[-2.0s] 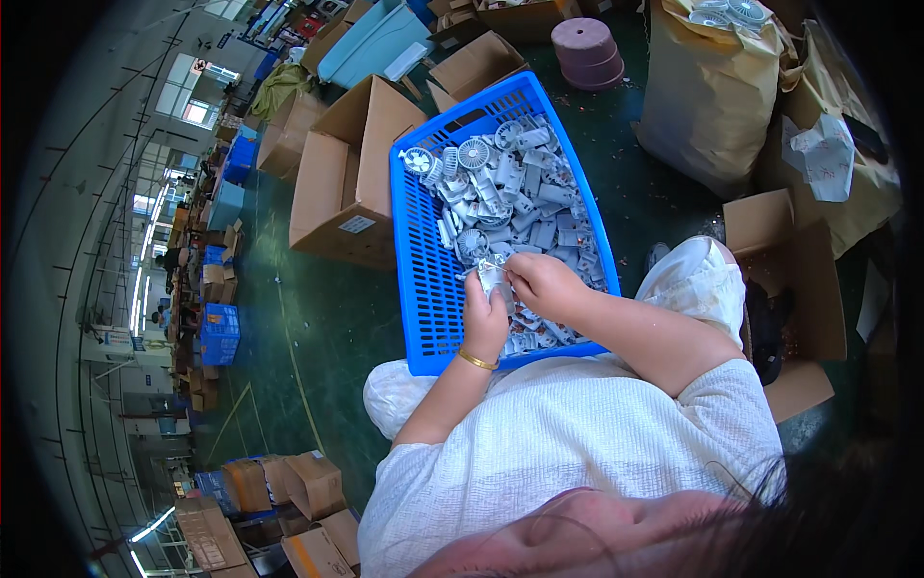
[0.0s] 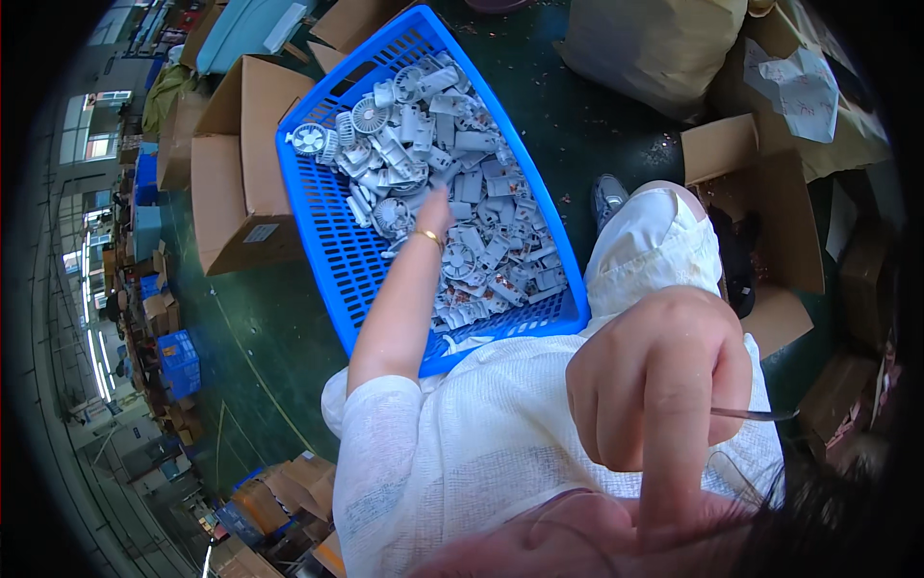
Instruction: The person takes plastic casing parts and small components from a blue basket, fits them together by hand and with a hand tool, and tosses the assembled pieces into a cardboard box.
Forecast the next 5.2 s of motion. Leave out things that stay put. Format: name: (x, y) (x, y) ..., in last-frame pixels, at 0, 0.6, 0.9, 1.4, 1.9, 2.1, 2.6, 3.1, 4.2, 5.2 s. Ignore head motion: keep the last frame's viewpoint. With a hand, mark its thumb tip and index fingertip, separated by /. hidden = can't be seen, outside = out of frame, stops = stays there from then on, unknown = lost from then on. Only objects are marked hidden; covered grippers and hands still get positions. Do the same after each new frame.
green-handled metal hand tool: (722, 413) (498, 205) (488, 204) (465, 232) (453, 265) (454, 265) (454, 263) (453, 266) (468, 245) (477, 253)
white plastic casing: hidden (416, 219) (411, 204) (413, 233) (403, 269) (402, 272) (397, 272) (399, 271) (405, 247) hidden
left hand: (403, 203)/(404, 202) (421, 239)/(423, 224) (423, 223)/(424, 218) (401, 225)/(418, 212) (375, 264)/(398, 248) (373, 267)/(396, 252) (367, 268)/(393, 256) (376, 270)/(391, 252) (405, 256)/(382, 243) (447, 228)/(452, 211)
right hand: (694, 509)/outside (488, 163)/(475, 163) (474, 172)/(459, 168) (449, 226)/(453, 223) (430, 263)/(432, 254) (429, 265)/(432, 258) (428, 262)/(430, 258) (429, 267)/(430, 263) (437, 239)/(440, 235) (455, 209)/(454, 215)

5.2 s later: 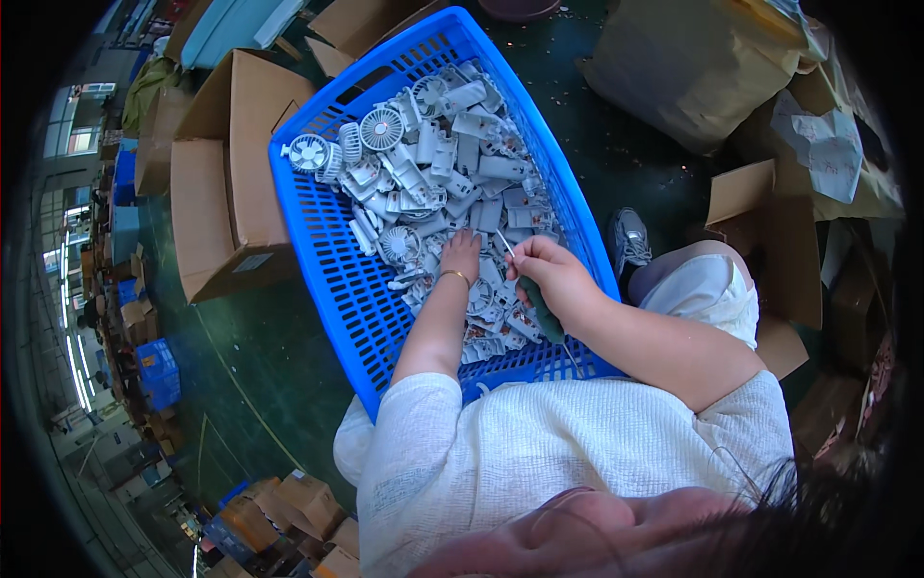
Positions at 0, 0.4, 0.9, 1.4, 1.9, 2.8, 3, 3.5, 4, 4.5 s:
green-handled metal hand tool: (537, 303) (537, 298) (520, 279) (516, 312) (513, 316) (512, 297) (527, 287) (555, 290) (537, 295) (507, 290)
white plastic casing: hidden hidden (450, 278) (454, 296) (453, 302) (328, 271) (203, 208) hidden hidden hidden
left hand: (473, 251)/(479, 234) (465, 246)/(467, 245) (457, 291)/(452, 298) (455, 310)/(438, 290) (453, 316)/(433, 297) (328, 266)/(337, 250) (272, 247)/(274, 240) (503, 276)/(506, 261) (473, 288)/(472, 277) (468, 313)/(465, 296)
right hand: (518, 254)/(515, 259) (514, 252)/(510, 258) (496, 262)/(496, 263) (492, 305)/(490, 296) (487, 308)/(486, 301) (496, 286)/(494, 281) (498, 281)/(498, 278) (535, 237)/(529, 241) (515, 246)/(509, 250) (482, 273)/(480, 272)

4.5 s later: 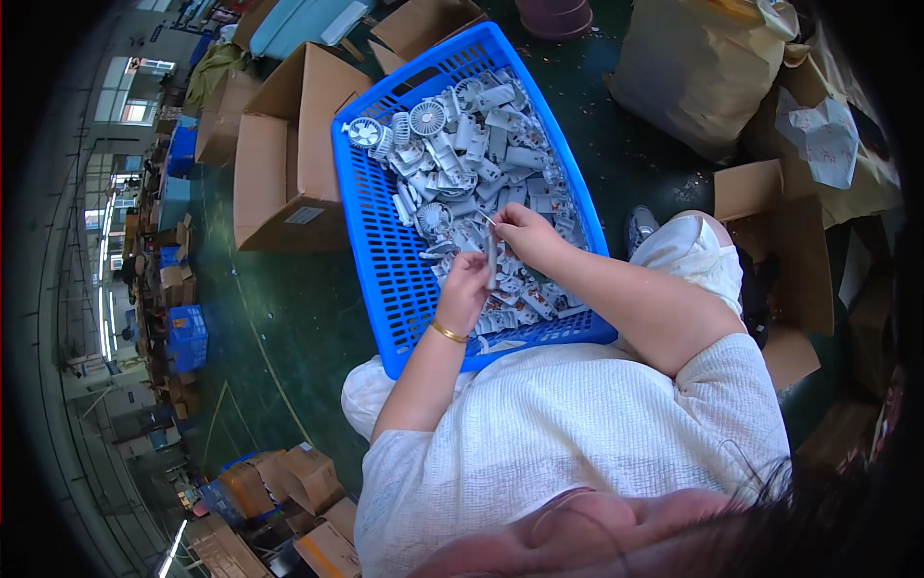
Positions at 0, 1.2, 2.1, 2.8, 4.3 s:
green-handled metal hand tool: (517, 246) (516, 265) (528, 257) (539, 250) (536, 275)
white plastic casing: (489, 257) (464, 255) (466, 245) (256, 175) hidden
left hand: (483, 266)/(482, 252) (472, 265)/(456, 247) (479, 255)/(463, 238) (357, 177)/(355, 174) (476, 239)/(467, 220)
right hand: (496, 228)/(495, 229) (497, 256)/(497, 252) (506, 243)/(508, 239) (516, 239)/(518, 240) (505, 258)/(506, 260)

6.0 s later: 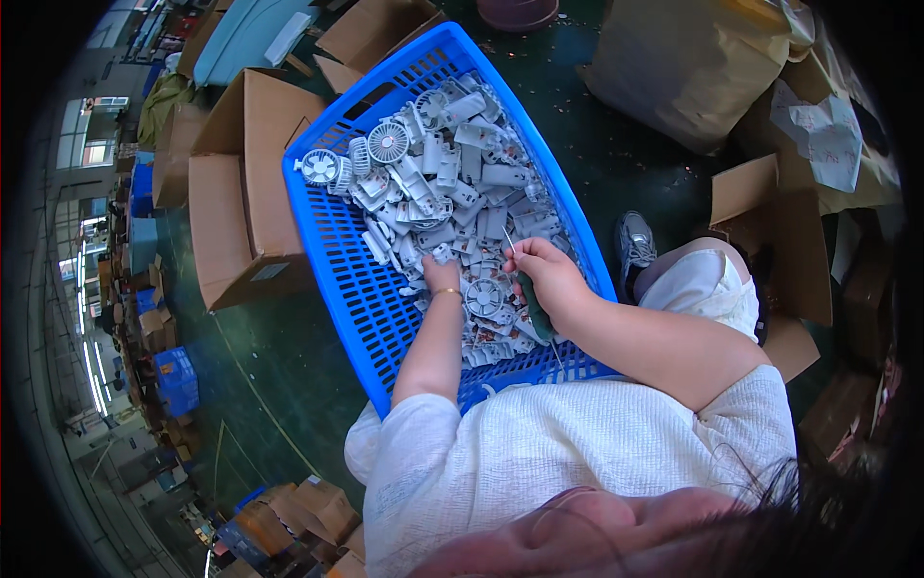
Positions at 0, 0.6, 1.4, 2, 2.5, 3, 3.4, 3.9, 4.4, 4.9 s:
green-handled metal hand tool: (533, 301) (517, 308) (512, 316) (516, 316) (514, 312) (524, 292) (523, 302) (524, 299) (542, 277) (535, 308)
white plastic casing: (440, 254) (460, 304) (460, 314) (465, 314) (464, 311) (469, 313) (449, 292) (310, 252) hidden hidden
left hand: (459, 258)/(443, 251) (449, 297)/(459, 266) (425, 302)/(453, 286) (433, 301)/(458, 291) (431, 297)/(458, 284) (437, 298)/(465, 288) (455, 294)/(441, 279) (278, 251)/(299, 241) (430, 265)/(426, 255) (474, 278)/(477, 274)
right hand: (527, 251)/(518, 252) (496, 303)/(496, 294) (490, 306)/(492, 299) (493, 312)/(494, 307) (491, 305)/(492, 301) (494, 285)/(496, 278) (499, 296)/(500, 290) (499, 294)/(499, 289) (510, 262)/(511, 261) (511, 281)/(512, 280)

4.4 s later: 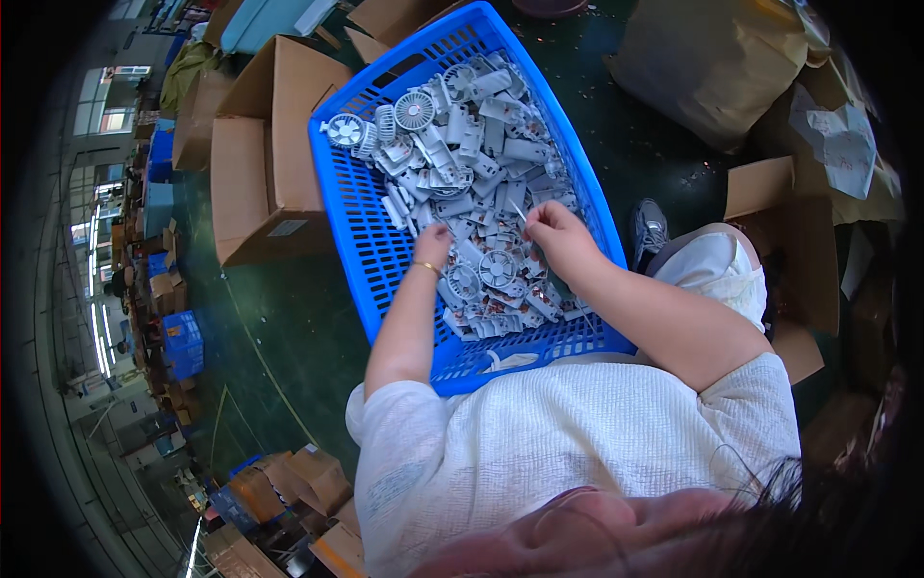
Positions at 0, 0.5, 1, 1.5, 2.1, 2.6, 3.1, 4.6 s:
green-handled metal hand tool: (546, 249) (538, 280) (538, 291) (529, 277) (535, 280) (515, 283) (518, 290) (523, 276)
left hand: (435, 240)/(431, 231) (479, 255)/(482, 252) (456, 271)/(460, 271) (454, 295)/(452, 288) (447, 294)/(441, 279) (465, 287)/(451, 264) (470, 296)/(448, 270) (456, 279)/(431, 255)
right hand: (514, 233)/(514, 232) (514, 253)/(515, 252) (506, 252)/(507, 252) (500, 255)/(502, 254) (502, 253)/(504, 254) (498, 276)/(499, 269) (495, 291)/(497, 285) (501, 266)/(503, 260)

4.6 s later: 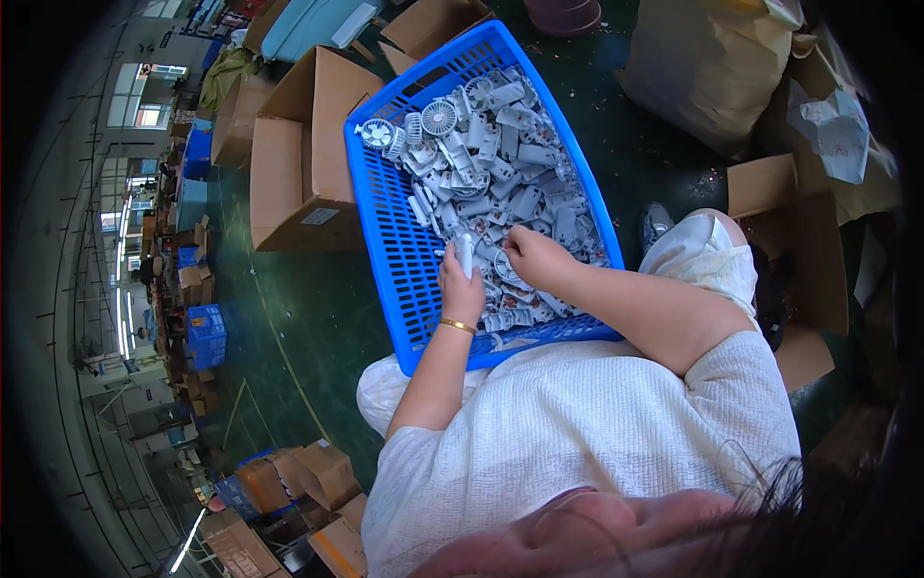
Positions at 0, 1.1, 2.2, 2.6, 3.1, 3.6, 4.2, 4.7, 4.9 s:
green-handled metal hand tool: (531, 262) (537, 281) (530, 273) (529, 274) (526, 271) (527, 274) (540, 267) (533, 270) (549, 281)
white plastic casing: hidden hidden (484, 269) (483, 267) (480, 265) (484, 266) (429, 250) hidden hidden
left hand: (472, 267)/(452, 243) (483, 185)/(484, 181) (468, 246)/(489, 235) (458, 246)/(486, 237) (451, 247)/(479, 234) (453, 250)/(480, 237) (400, 237)/(417, 230) (491, 224)/(482, 216) (519, 236)/(507, 216)
right hand: (511, 251)/(514, 247) (510, 271)/(513, 272) (506, 271)/(510, 266) (506, 269)/(508, 261) (503, 263)/(506, 259) (502, 262)/(506, 258) (514, 259)/(517, 255) (509, 261)/(512, 258) (519, 268)/(521, 267)

